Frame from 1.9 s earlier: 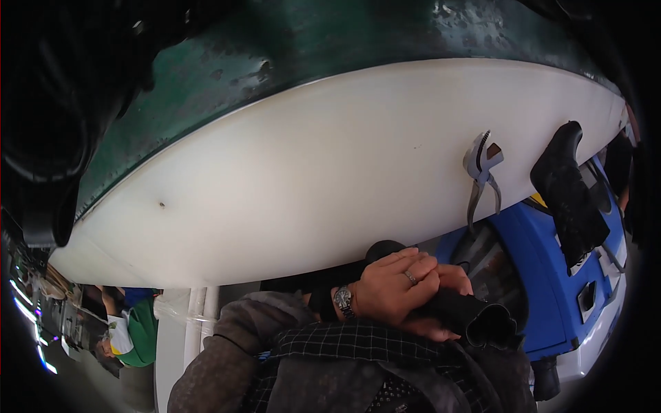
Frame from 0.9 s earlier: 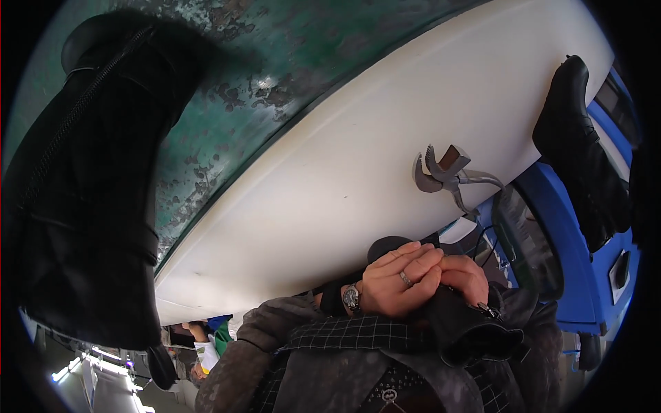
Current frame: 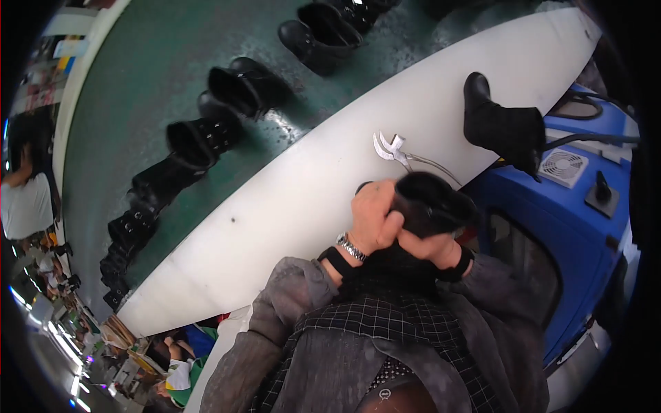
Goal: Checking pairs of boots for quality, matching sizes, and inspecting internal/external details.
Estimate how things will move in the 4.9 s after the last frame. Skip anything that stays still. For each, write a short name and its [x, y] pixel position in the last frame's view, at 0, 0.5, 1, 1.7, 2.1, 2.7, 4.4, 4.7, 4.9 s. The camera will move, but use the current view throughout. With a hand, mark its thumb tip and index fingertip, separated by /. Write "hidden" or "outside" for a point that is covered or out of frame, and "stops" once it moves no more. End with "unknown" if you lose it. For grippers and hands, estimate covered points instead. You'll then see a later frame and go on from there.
black buckled boot: [423, 206] [356, 306] [378, 306] [334, 198] [351, 195] [355, 169] [320, 225] [323, 231] [318, 193]
black buckled boot: [160, 184] [160, 184] [160, 184] [160, 184] [161, 180] [209, 271] [289, 267] [257, 277] [255, 249]
left hand: [401, 209]/[396, 181] [328, 280]/[298, 236] [352, 295]/[299, 259] [265, 193]/[242, 187] [191, 164]/[181, 166] [231, 248]/[240, 218] [275, 217]/[271, 200] [266, 238]/[277, 226] [255, 239]/[268, 220]
right hand: [397, 229]/[395, 205] [358, 268]/[365, 287] [365, 263]/[378, 278] [346, 220]/[336, 193] [347, 216]/[344, 179] [357, 188]/[351, 166] [293, 205]/[294, 177] [320, 189]/[308, 189] [352, 176]/[325, 182]

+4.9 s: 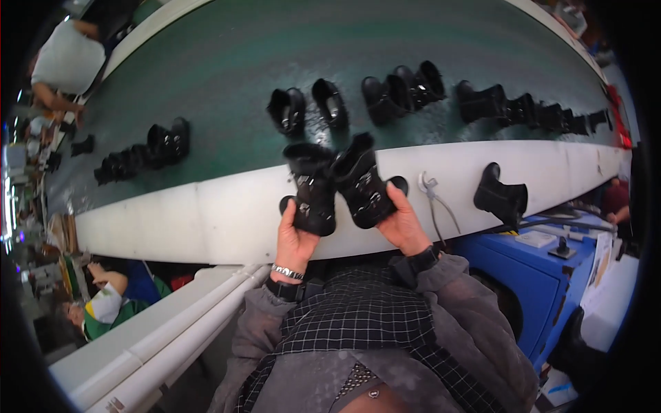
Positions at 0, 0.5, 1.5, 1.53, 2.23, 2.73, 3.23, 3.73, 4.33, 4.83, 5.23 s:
black buckled boot: [364, 184] [361, 175] [356, 190] [352, 200] [223, 126] [228, 130] stops
black buckled boot: [312, 190] [308, 184] [306, 195] [303, 204] [201, 135] [193, 139] stops
black buckled boot: [287, 110] [287, 110] [287, 110] [287, 110] [287, 110] [267, 116] [320, 169] [438, 171] [495, 199] stops
black buckled boot: [329, 102] [329, 102] [329, 102] [329, 102] [329, 102] [329, 102] [329, 102] [329, 102] [310, 106] [305, 107] [296, 141]
black buckled boot: [384, 99] [384, 99] [384, 99] [384, 99] [384, 99] [384, 99] [384, 99] [384, 99] [384, 99] [370, 95] [383, 130]
left hand: [290, 200]/[306, 193] [292, 203]/[304, 197] [292, 209]/[307, 198] [294, 213]/[307, 201] [202, 154]/[210, 141] [277, 143]/[258, 136] [326, 188]/[315, 181] [335, 160]/[314, 147] [318, 127]/[292, 116] [324, 118]/[308, 115] [302, 156]/[307, 145]
right hand: [391, 183]/[367, 182] [389, 189]/[371, 189] [380, 193]/[358, 195] [373, 195]/[352, 198] [238, 137]/[231, 135] [329, 170]/[323, 174] [344, 215]/[347, 163] [427, 188]/[426, 179] [457, 227]/[451, 234] [354, 114]/[381, 99] [392, 137]/[373, 133]

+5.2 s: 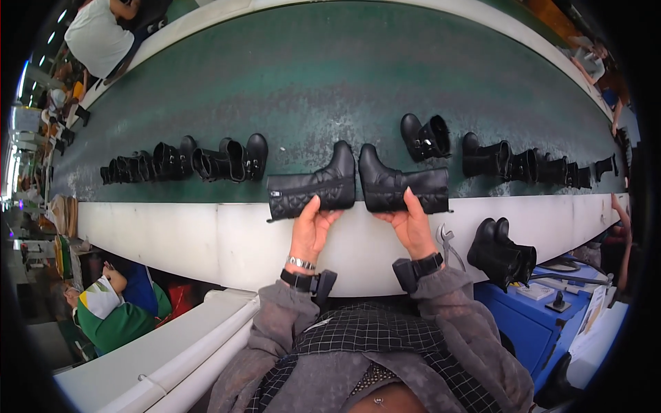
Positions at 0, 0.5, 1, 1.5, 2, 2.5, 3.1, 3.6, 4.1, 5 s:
black buckled boot: [315, 187] [335, 226] [334, 232] [331, 239] [341, 260] [351, 259] [366, 263] [365, 257] [345, 209] [350, 200]
black buckled boot: [400, 186] [416, 220] [417, 227] [418, 231] [401, 244] [378, 258] [388, 262] [387, 258] [399, 221] [402, 216]
left hand: [316, 198]/[322, 187] [330, 240]/[340, 224] [331, 247]/[338, 230] [330, 255]/[331, 235] [333, 239]/[332, 236] [349, 246]/[336, 228] [364, 248]/[348, 226] [372, 235]/[356, 220] [320, 235]/[331, 235] [321, 208]/[324, 210]
right hand: [406, 190]/[388, 183] [425, 224]/[400, 214] [426, 232]/[400, 222] [421, 241]/[405, 226] [404, 235]/[400, 228] [378, 260]/[391, 220] [385, 260]/[397, 223] [385, 247]/[390, 217] [418, 226]/[400, 226] [423, 226]/[404, 223]

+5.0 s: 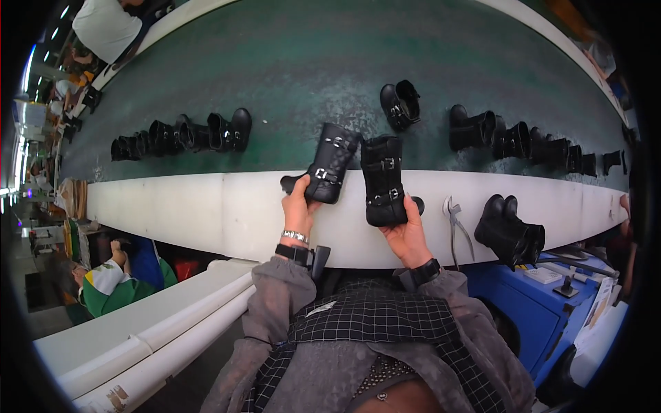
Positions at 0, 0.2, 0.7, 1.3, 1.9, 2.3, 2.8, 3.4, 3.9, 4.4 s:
black buckled boot: [329, 165] [323, 176] [335, 177] [336, 175] [337, 174] [337, 173] [260, 105] [261, 115] stops
black buckled boot: [384, 182] [386, 178] [385, 175] [384, 173] [383, 172] [383, 171] [294, 108] [292, 89] stops
black buckled boot: [400, 104] [400, 104] [400, 104] [400, 104] [400, 104] [400, 104] [400, 104] [398, 87] [342, 207] [357, 228]
black buckled boot: [471, 128] [471, 128] [471, 128] [471, 128] [471, 128] [471, 128] [471, 128] [471, 128] [471, 128] [461, 146]
left hand: [304, 176]/[308, 180] [304, 199]/[315, 197] [316, 200]/[325, 197] [319, 199]/[328, 197] [320, 201]/[328, 196] [319, 201]/[327, 196] [250, 126]/[266, 116] [337, 165]/[337, 161] [314, 175]/[361, 180] [335, 192]/[380, 196]
right hand: [410, 196]/[391, 193] [407, 195]/[390, 191] [405, 195]/[390, 193] [405, 192]/[389, 193] [403, 192]/[386, 193] [403, 192]/[384, 192] [309, 106]/[300, 115] [380, 103]/[399, 97] [416, 184]/[430, 160] [466, 150]/[448, 145]

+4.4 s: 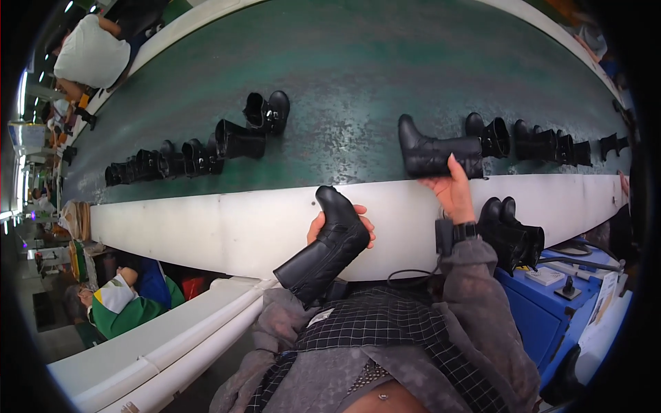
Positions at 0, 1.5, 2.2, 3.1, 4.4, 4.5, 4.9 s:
black buckled boot: [326, 246] [326, 241] [327, 240] [343, 189] [351, 191] [351, 191] [344, 184]
black buckled boot: [438, 153] [373, 243] [429, 215] [407, 177] [399, 186] [399, 185] [392, 179]
left hand: [314, 210]/[361, 210] [330, 207]/[365, 213] [332, 205]/[368, 224] [326, 214]/[338, 204] [337, 213]/[346, 204] [337, 213]/[346, 203] [328, 207]/[339, 195]
right hand: [450, 155]/[431, 151] [395, 214]/[382, 201] [414, 208]/[382, 224] [420, 202]/[404, 202] [410, 211]/[397, 209] [410, 210]/[397, 208] [402, 204]/[387, 203]

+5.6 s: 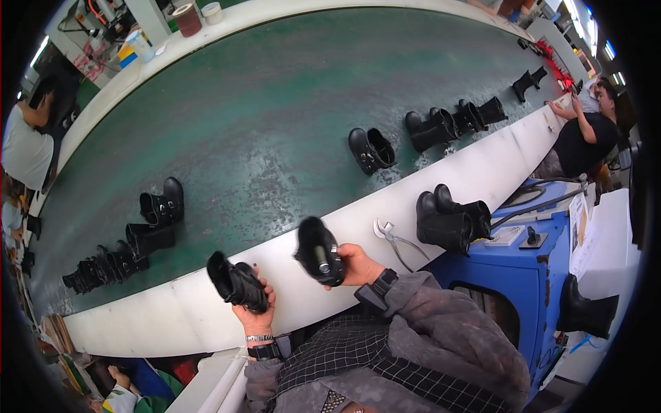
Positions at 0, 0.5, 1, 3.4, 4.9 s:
black buckled boot: [238, 282] [229, 321] stops
black buckled boot: [319, 251] [393, 253] [423, 268] [348, 247] [371, 266]
black buckled boot: [371, 150] [371, 150] [371, 150] [290, 283] [303, 310]
left hand: [232, 288]/[254, 271] [256, 325]/[264, 316] [371, 180]/[344, 168] [283, 278]/[294, 262] [277, 297]/[277, 254]
right hand: [336, 248]/[308, 254] [399, 236]/[355, 252] [428, 253]/[384, 260] [370, 230]/[348, 230] [379, 242]/[347, 238]

